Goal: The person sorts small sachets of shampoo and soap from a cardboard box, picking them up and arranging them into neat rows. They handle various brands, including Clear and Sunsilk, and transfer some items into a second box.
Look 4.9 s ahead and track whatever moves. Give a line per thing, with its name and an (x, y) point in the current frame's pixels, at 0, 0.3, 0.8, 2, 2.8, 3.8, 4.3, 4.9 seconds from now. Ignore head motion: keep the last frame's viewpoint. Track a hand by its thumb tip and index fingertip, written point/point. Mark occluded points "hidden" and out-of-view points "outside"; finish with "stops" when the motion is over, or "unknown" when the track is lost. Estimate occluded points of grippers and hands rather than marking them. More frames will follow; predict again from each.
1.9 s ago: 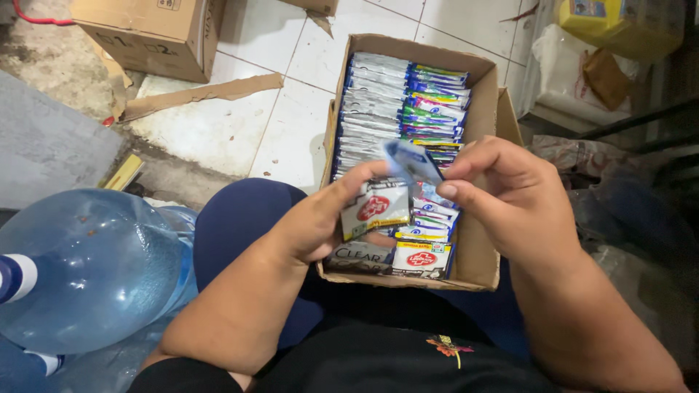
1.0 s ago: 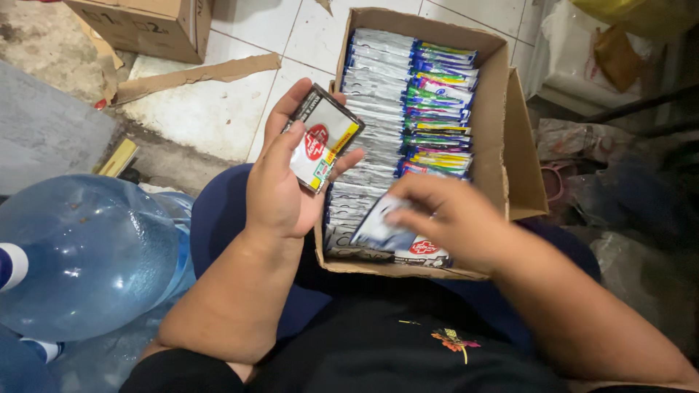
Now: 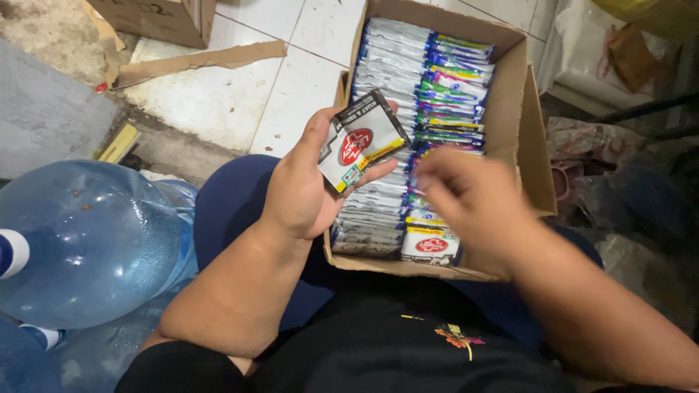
cardboard box of sachets: (428, 136) (428, 136) (428, 136) (346, 142) (312, 132) stops
Lifebuoy sachet with red logo: (360, 142) (439, 184) hidden (440, 218) stops
left hand: (321, 118)/(366, 107) (410, 183)/(433, 149) (427, 281)/(420, 267) (262, 163)/(248, 137) (220, 177)/(216, 161) (221, 175)/(219, 164) (223, 178)/(217, 163) (229, 174)/(221, 159)
right hand: (418, 199)/(416, 189) (457, 196)/(456, 173) (417, 258)/(412, 227) (431, 189)/(408, 159) (435, 206)/(428, 177) (410, 208)/(404, 203) (409, 220)/(400, 218) (434, 190)/(421, 174)

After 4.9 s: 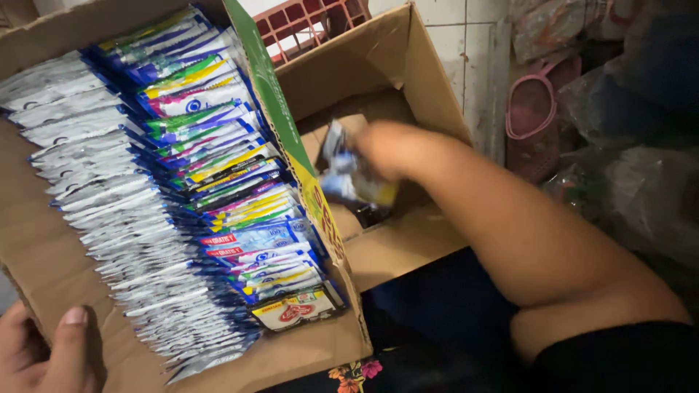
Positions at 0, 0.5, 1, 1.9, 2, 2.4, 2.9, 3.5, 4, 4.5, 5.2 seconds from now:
cardboard box of sachets: (169, 191) (173, 183) (187, 193) (175, 184) (177, 187) (216, 181) (303, 198) (217, 301) stops
small white Head & Shoulders sachet: hidden hidden hidden hidden hidden hidden (597, 178) (326, 304) (244, 297) (361, 251) (339, 334)
black and pink Sunsilk sachet: hidden hidden hidden hidden hidden hidden (642, 95) (318, 202) (251, 175) (173, 161) (155, 167)
yellow and white Head & Shoulders sachet: hidden hidden hidden hidden hidden hidden (513, 199) (331, 313) (305, 288) (258, 264) (249, 267)
blue Head & Shoulders menthol sachet: hidden hidden hidden hidden hidden hidden (502, 147) (274, 273) (241, 247) (206, 220) (193, 230)
blue and white Dove sachet: hidden hidden hidden hidden hidden hidden hidden hidden hidden (144, 233) (130, 239)
left hand: (71, 314)/(57, 298) (75, 308)/(63, 297) (88, 305)/(73, 281) (82, 302)/(65, 283) (88, 303)/(70, 270) (124, 281)/(132, 251) (206, 252)/(193, 206) (275, 345)/(308, 226) (260, 294)/(289, 232) (211, 282)/(238, 215) (203, 289)/(227, 221)
right hand: (372, 180)/(356, 162) (366, 206)/(350, 189) (375, 218)/(360, 209) (351, 220)/(331, 203) (349, 211)/(333, 199) (420, 153)/(402, 127) (538, 164)/(553, 134) (319, 288)/(312, 238) (308, 264)/(313, 243) (414, 240)/(421, 212) (369, 303)/(373, 286)

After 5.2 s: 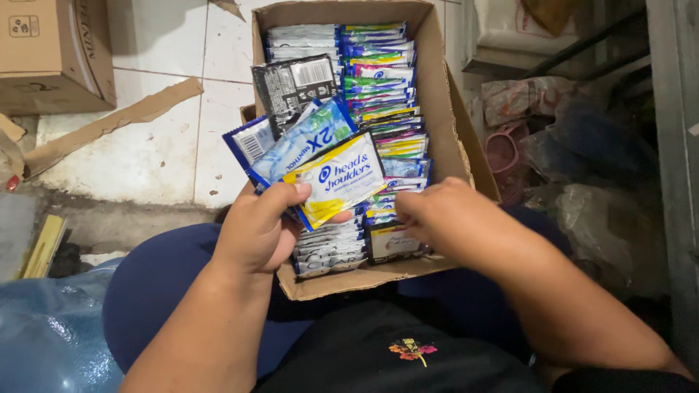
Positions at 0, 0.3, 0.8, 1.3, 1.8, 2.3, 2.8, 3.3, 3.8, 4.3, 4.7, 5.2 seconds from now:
black and pink Sunsilk sachet: (295, 90) (336, 106) (430, 125) (444, 146) (481, 131) (488, 119) (444, 130) (422, 173) (398, 242) (409, 248) stops
yellow and white Head & Shoulders sachet: (337, 178) (355, 198) (364, 217) (364, 182) (368, 190) (372, 197) (364, 188) (345, 173) (337, 164) (377, 193) (417, 204) (422, 223)
black and pink Sunsilk sachet: hidden hidden hidden hidden hidden hidden hidden hidden hidden hidden (383, 179) (406, 182)
blue Head & Shoulders menthol sachet: (303, 144) (336, 157) (349, 177) (350, 173) (351, 169) (353, 165) (334, 154) (316, 143) (303, 137) (344, 162) (311, 149) (315, 153)
blue and white Dove sachet: (253, 144) (287, 155) (322, 160) (322, 156) (323, 152) (323, 148) (302, 143) (283, 138) (265, 129) (320, 144) (262, 129) (276, 130)
left hand: (305, 187)/(320, 146) (327, 203)/(337, 163) (335, 215)/(348, 180) (336, 213)/(341, 162) (368, 231)/(374, 203) (345, 208)/(352, 165) (340, 191)/(349, 158) (325, 185)/(324, 144) (318, 175)/(322, 140) (348, 193)/(352, 156) (297, 156)/(307, 131) (308, 162)/(312, 136)
right hand: (406, 231)/(410, 217) (418, 182)/(415, 168) (469, 121)/(472, 108) (500, 152)/(504, 149) (509, 142)/(526, 136) (503, 134)/(515, 123) (460, 146)/(480, 122) (434, 183)/(441, 146) (413, 231)/(414, 221) (414, 193)/(429, 145) (447, 192)/(443, 181) (461, 211)/(456, 206)

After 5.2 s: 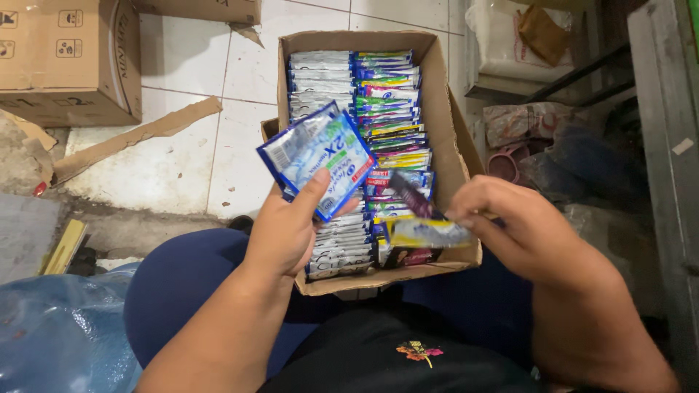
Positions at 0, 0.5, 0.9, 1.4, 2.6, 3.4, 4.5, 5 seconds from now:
yellow and white Head & Shoulders sachet: (428, 233) (409, 198) (417, 237) (404, 252) (407, 256) hidden hidden hidden
black and pink Sunsilk sachet: (413, 194) (365, 183) (343, 158) (347, 163) (424, 157) (397, 261) (399, 255) (413, 253)
blue Head & Shoulders menthol sachet: (330, 166) (349, 202) (319, 185) (324, 190) (347, 176) (338, 173) (341, 172) (367, 191)
blue and white Dove sachet: (295, 144) (338, 159) (281, 143) (286, 143) (303, 152) (286, 150) (290, 149) (324, 155)
left hand: (323, 173)/(327, 150) (355, 197)/(367, 177) (317, 172)/(326, 151) (320, 175)/(332, 157) (333, 179)/(341, 156) (321, 178)/(325, 153) (327, 180)/(334, 157) (342, 189)/(351, 162)
right hand: (465, 222)/(460, 217) (454, 184)/(451, 174) (449, 231)/(446, 223) (419, 243)/(418, 234) (460, 158)/(466, 147) (411, 274)/(397, 260) (413, 254)/(409, 220) (400, 219)/(403, 178)

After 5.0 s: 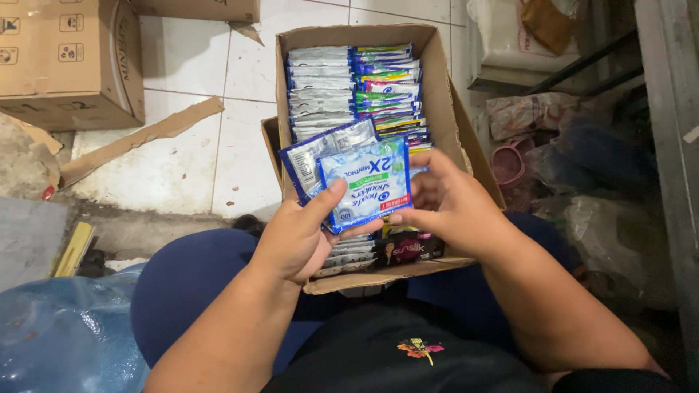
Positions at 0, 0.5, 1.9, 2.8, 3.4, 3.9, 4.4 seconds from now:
blue Head & Shoulders menthol sachet: (366, 186) (443, 166) hidden (408, 242) stops
white and blue Clear sachet: hidden (347, 174) (343, 261) (326, 266) (343, 259) stops
blue and white Dove sachet: (322, 151) (304, 146) (271, 127) (323, 153) (353, 168) (379, 190) (404, 209)
blue and white Dove sachet: hidden hidden (305, 168) (324, 192) (345, 140) (342, 168) (347, 175)
small black Sunsilk sachet: hidden hidden hidden hidden (300, 157) (314, 154) (316, 157)
white and blue Clear sachet: hidden hidden (228, 127) (268, 138) (285, 156) (302, 150) (303, 154)
left hand: (341, 185)/(349, 157) (329, 173)/(339, 148) (267, 146)/(286, 129) (305, 157)/(318, 134) (335, 180)/(335, 146) (330, 175)/(344, 154) (338, 180)/(340, 150)
right hand: (399, 214)/(402, 172) (464, 162)/(461, 151) (364, 256)/(358, 244) (344, 273)/(336, 253) (409, 175)/(385, 177) (432, 181)/(434, 160) (425, 211)/(420, 190)

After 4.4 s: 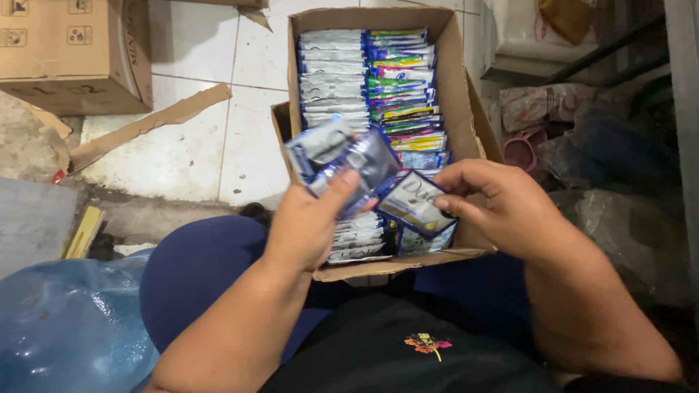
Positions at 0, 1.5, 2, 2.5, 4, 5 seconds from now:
blue and white Dove sachet: (360, 169) (405, 211) (430, 229) (415, 242) stops
small black Sunsilk sachet: (330, 151) (338, 180) (318, 178) (328, 182) (419, 202) (424, 197)
white and blue Clear sachet: (317, 147) (329, 158) (325, 164) (332, 169) (348, 176) (353, 180)
left hand: (352, 175)/(354, 144) (370, 198)/(361, 146) (326, 175)/(344, 140) (333, 180)/(356, 145) (346, 170)/(372, 159) (350, 178)/(375, 164)
right hand: (440, 207)/(434, 185) (448, 212)/(443, 203) (444, 222)/(438, 207) (424, 240)/(420, 217) (443, 205)/(441, 177) (429, 200)/(425, 187)

